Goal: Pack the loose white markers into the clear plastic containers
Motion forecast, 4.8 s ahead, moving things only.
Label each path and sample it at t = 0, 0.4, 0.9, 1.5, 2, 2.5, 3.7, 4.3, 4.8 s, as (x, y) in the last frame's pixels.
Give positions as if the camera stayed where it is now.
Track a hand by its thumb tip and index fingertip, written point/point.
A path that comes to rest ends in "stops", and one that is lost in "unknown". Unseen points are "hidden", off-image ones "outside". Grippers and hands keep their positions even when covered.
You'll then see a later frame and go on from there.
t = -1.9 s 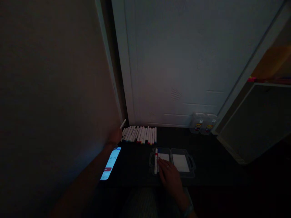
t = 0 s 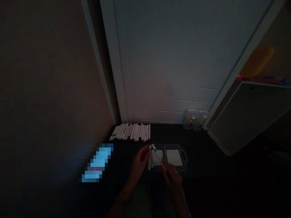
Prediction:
left hand: (150, 153)/(150, 147) (154, 172)/(155, 157) (153, 174)/(156, 160) (152, 172)/(153, 157) (152, 172)/(155, 160) (152, 172)/(155, 160) (151, 171)/(152, 155) (121, 135)/(125, 131) (112, 134)/(113, 135)
right hand: (164, 170)/(161, 162) (163, 167)/(160, 159) (157, 167)/(156, 159) (156, 169)/(155, 160) (157, 169)/(154, 161) (159, 169)/(154, 161) (156, 169)/(151, 160) stops

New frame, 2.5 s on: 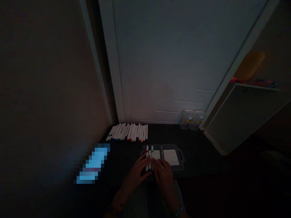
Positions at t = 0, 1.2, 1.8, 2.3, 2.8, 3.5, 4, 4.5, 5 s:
white marker with green band: (110, 133) (110, 133) (110, 132) (110, 132) (110, 131) (110, 129) (110, 127) (115, 118) (162, 150)
left hand: (149, 172)/(152, 160) (148, 171)/(149, 155) (118, 135)/(122, 130) (109, 134)/(109, 135) (108, 134)/(109, 135) (108, 133)/(108, 133) (109, 133)/(110, 134) (115, 122)/(117, 123) (158, 151)/(160, 151)
right hand: (156, 169)/(151, 161) (153, 169)/(148, 160) (153, 170)/(151, 160) (152, 171)/(150, 161) (152, 171)/(149, 161) (153, 171)/(150, 161) (153, 171)/(150, 161) (153, 170)/(151, 161) (170, 161)/(170, 150)

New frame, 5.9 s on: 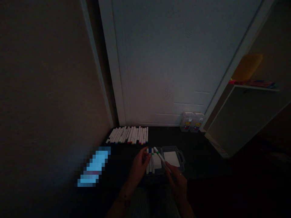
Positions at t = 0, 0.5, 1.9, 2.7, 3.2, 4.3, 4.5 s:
white marker with green band: (162, 159) (157, 160) stops
left hand: (151, 156)/(150, 149) (156, 179)/(154, 157) (157, 178)/(155, 158) (157, 178)/(155, 158) (157, 178)/(155, 158) (111, 136)/(113, 133) (110, 137)/(111, 137)
right hand: (167, 172)/(164, 164) (159, 169)/(156, 161) (162, 156)/(158, 150) (155, 161)/(153, 152) (160, 159)/(156, 150) (161, 168)/(157, 162) (162, 169)/(157, 162)

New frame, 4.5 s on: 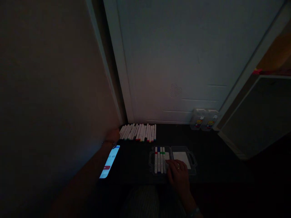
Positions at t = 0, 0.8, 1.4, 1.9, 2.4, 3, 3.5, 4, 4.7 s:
white marker with black band: (121, 130) (125, 123) (128, 118) (172, 161) (168, 161) (170, 160) (167, 160) stops
right hand: (170, 169)/(166, 162) (170, 169)/(166, 161) (170, 168)/(166, 161) (176, 169)/(177, 160) (173, 173)/(171, 163) (174, 170)/(170, 162) (170, 172)/(166, 163) stops

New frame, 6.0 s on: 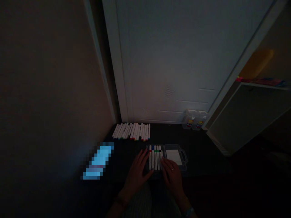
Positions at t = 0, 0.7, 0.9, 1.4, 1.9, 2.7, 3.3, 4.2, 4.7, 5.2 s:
left hand: (152, 168)/(151, 154) (153, 171)/(155, 157) (154, 171)/(155, 157) (152, 172)/(155, 163) (148, 165)/(150, 155) (147, 162)/(149, 151) (149, 163)/(153, 154) stops
right hand: (166, 170)/(161, 160) (162, 167)/(157, 158) (162, 167)/(157, 158) (165, 166)/(161, 158) (166, 166)/(161, 158) (164, 168)/(158, 160) (157, 177)/(153, 165) (172, 158)/(169, 151) (167, 158)/(162, 152) (166, 159)/(162, 149)

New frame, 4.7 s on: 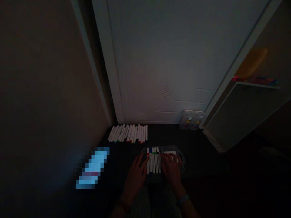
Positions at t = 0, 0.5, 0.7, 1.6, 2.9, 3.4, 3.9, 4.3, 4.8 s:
left hand: (145, 167)/(150, 157) (144, 168)/(150, 157) (144, 168)/(149, 157) (143, 168)/(147, 157) (153, 175)/(152, 159) (152, 177)/(153, 162) (152, 176)/(153, 160) stops
right hand: (165, 161)/(160, 156) (164, 162)/(160, 153) (164, 162)/(160, 154) (161, 165)/(157, 156) (161, 164)/(157, 158) (161, 165)/(156, 157) (159, 169)/(153, 161) (158, 171)/(152, 164) (163, 166)/(158, 160)

